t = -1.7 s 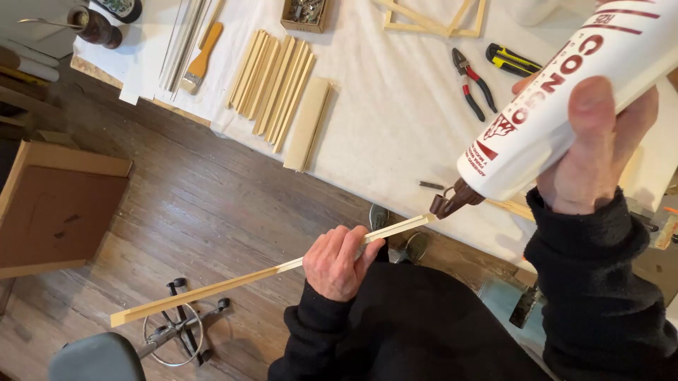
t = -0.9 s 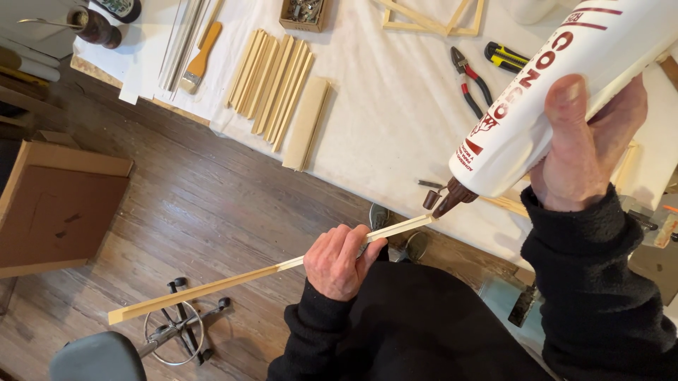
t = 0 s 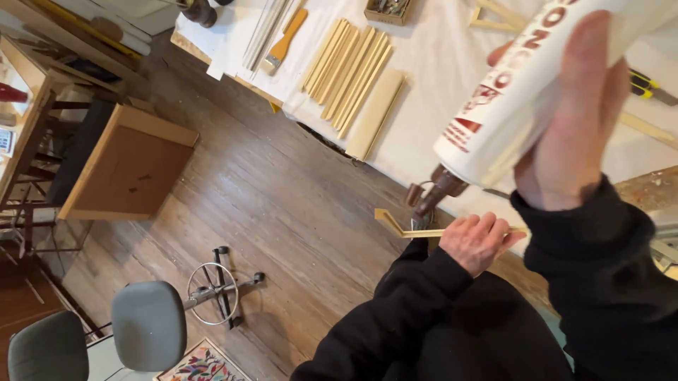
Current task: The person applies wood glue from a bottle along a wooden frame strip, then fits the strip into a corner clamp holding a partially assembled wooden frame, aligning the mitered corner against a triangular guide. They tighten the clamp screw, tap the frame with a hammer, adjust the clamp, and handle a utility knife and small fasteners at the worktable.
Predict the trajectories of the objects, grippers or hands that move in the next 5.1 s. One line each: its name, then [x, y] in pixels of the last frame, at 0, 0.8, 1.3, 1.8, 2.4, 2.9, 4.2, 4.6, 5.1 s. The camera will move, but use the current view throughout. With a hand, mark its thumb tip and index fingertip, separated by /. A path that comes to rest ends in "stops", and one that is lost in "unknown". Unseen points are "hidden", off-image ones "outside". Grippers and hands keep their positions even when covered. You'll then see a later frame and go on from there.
white glue bottle with brown nozzle: [519, 90] [506, 88] [510, 89] [527, 14] [481, 31] stops
L-shaped wooden frame half: [407, 234] [415, 237] [416, 236] [339, 253] [313, 246] [343, 210] [434, 241] stops
left hand: [521, 232]/[493, 233] [506, 252]/[509, 238] [507, 252]/[510, 238] [437, 235]/[419, 240] [395, 212]/[384, 206] [443, 210]/[431, 196] [555, 270]/[532, 249] stops
right hand: [590, 68]/[543, 38] [541, 75]/[527, 47] [546, 67]/[539, 40] outside [454, 62]/[440, 46] [556, 213]/[538, 188] outside/[669, 278] outside/[674, 278] outside/[671, 283]

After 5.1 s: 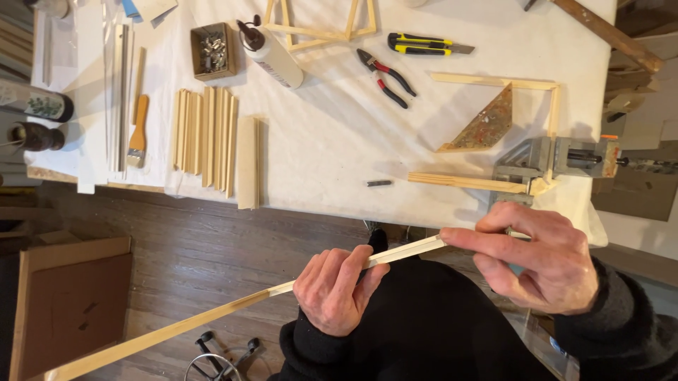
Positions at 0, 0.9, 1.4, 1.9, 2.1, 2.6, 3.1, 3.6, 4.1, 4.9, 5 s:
L-shaped wooden frame half: [271, 292] [269, 293] [262, 291] [315, 274] [324, 278] [292, 273] [297, 287] [290, 292] [287, 295] stops
left hand: [386, 259]/[366, 247] [382, 259]/[361, 248] [357, 261]/[335, 245] [174, 303]/[218, 261] [185, 296]/[230, 250] [343, 272]/[326, 242] [375, 269]/[394, 235] [375, 274]/[395, 239] stops
right hand: [480, 247]/[456, 229] [503, 258]/[472, 241] [494, 237]/[476, 216] [430, 202]/[427, 144] [426, 203]/[432, 141] [404, 228]/[423, 160] [469, 249]/[472, 214] [481, 257]/[465, 240] [471, 250]/[453, 235] [472, 260]/[450, 243] [470, 269]/[448, 253]

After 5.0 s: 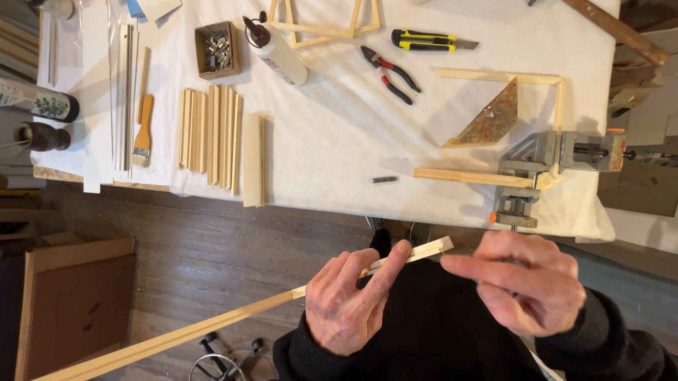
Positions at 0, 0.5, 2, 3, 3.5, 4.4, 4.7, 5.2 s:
L-shaped wooden frame half: [295, 293] [298, 293] [303, 272] [420, 179] [414, 174] [414, 163] stops
red and black pliers: [389, 72] [389, 72] [389, 72] [389, 72] [389, 72] [375, 74] [370, 71] [340, 51]
left hand: [388, 276]/[402, 240] [386, 279]/[405, 240] [373, 253]/[383, 226] [408, 107]/[407, 82] [420, 105]/[414, 95] [389, 116]/[407, 82] [387, 95]/[399, 86] [403, 98]/[417, 67]
right hand: [482, 266]/[459, 251] [502, 261]/[482, 238] [483, 153]/[485, 130] [603, 282]/[620, 272] [620, 280]/[626, 260] [641, 252]/[575, 234] [654, 286]/[590, 264] [564, 235]/[502, 215]

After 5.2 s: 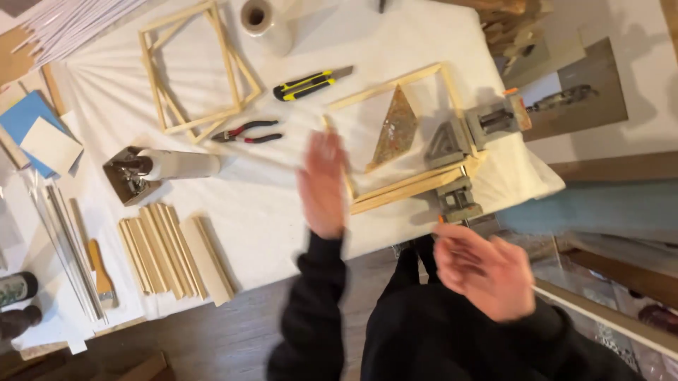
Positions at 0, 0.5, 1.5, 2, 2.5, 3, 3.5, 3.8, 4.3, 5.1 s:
L-shaped wooden frame half: [353, 200] [353, 200] [353, 200] [353, 200] [353, 200] [353, 200] [353, 200] [353, 200] [373, 186] [378, 187]
paint-stained triangular plate: [394, 129] [394, 129] [394, 129] [427, 118] [459, 114] [472, 119] [466, 125] [467, 128] [474, 128] [474, 138]
left hand: [306, 165]/[314, 127] [326, 313]/[347, 206] [367, 230]/[359, 200] [406, 151]/[403, 141] [434, 151]/[430, 140] [444, 149]/[439, 140] [442, 151]/[437, 141] [442, 153]/[436, 145] [436, 189]/[429, 155] [411, 191]/[424, 170]
right hand: [500, 236]/[444, 231] [410, 320]/[390, 243] [460, 287]/[457, 280] [497, 80]/[505, 63] [485, 80]/[492, 58] [481, 79]/[488, 57] [489, 79]/[490, 56] [485, 84]/[487, 67] [505, 132]/[504, 105] [501, 146]/[451, 108]

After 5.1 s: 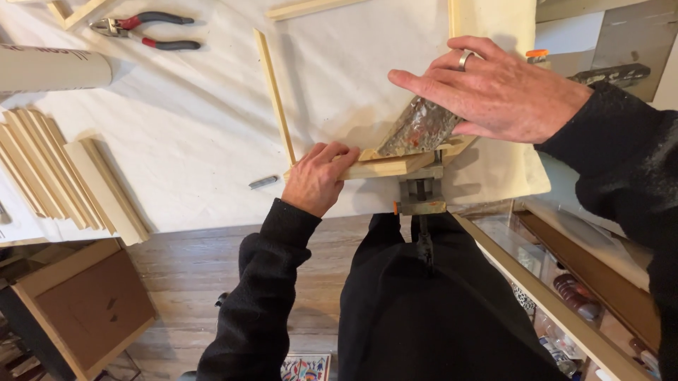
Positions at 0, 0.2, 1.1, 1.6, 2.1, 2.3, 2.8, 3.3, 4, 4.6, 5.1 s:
L-shaped wooden frame half: [454, 11] [454, 11] [454, 11] [454, 11] [454, 11] [454, 11] [454, 11] [454, 11] [454, 11] outside outside
paint-stained triangular plate: [418, 129] [417, 128] [424, 102] stops
gray metal corner clamp with screw handles: [424, 185] [424, 185] [467, 112] [458, 108] [454, 106] [454, 106] [454, 102] [457, 97] [481, 84] stops
left hand: [336, 176]/[355, 151] [336, 178]/[356, 151] [389, 182]/[415, 166] [408, 177]/[419, 163] [411, 174]/[416, 160] [412, 174]/[417, 161] [413, 172]/[418, 159] [415, 172]/[420, 157] [451, 166]/[468, 123] [452, 156]/[469, 115] [453, 151]/[470, 116]
right hand: [457, 137]/[394, 76] [453, 135]/[391, 72] [423, 267]/[441, 243] [435, 254]/[413, 254] [427, 258]/[416, 253] [427, 257]/[412, 261] [441, 252]/[414, 247] [437, 254]/[411, 252] outside outside outside

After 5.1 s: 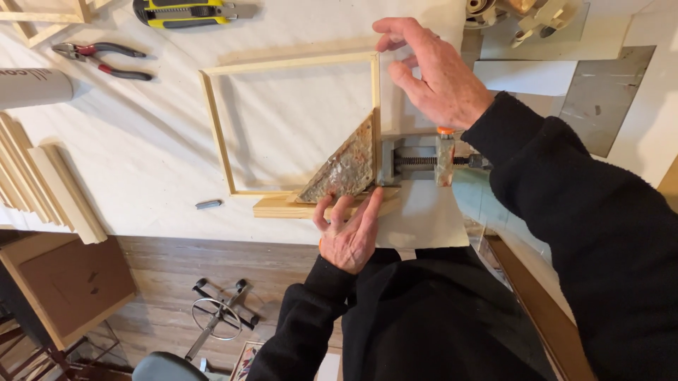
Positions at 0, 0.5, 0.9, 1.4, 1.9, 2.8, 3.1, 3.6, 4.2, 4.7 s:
L-shaped wooden frame half: [233, 194] [233, 194] [233, 194] [233, 194] [233, 194] [233, 194] [233, 194] [233, 194] [233, 194] [216, 179]
gray metal corner clamp with screw handles: [388, 162] [388, 162] [384, 162] [385, 165] [384, 164] [380, 161] [382, 162] [392, 148] [380, 166] [380, 166]
left hand: [370, 211]/[379, 188] [368, 210]/[377, 189] [368, 211]/[376, 190] [369, 216]/[378, 193] [369, 216]/[378, 194] [368, 216]/[373, 193] [363, 221]/[366, 200] [334, 230]/[342, 220] [281, 217]/[288, 198] [259, 201]/[276, 192]
right hand: [394, 65]/[378, 28] [431, 111]/[423, 60] [505, 168]/[504, 145] [504, 174]/[500, 148] [507, 168]/[503, 151] [477, 168]/[486, 145] [454, 236]/[461, 230] [343, 272]/[344, 271] [329, 238]/[377, 213] [361, 280]/[385, 268]

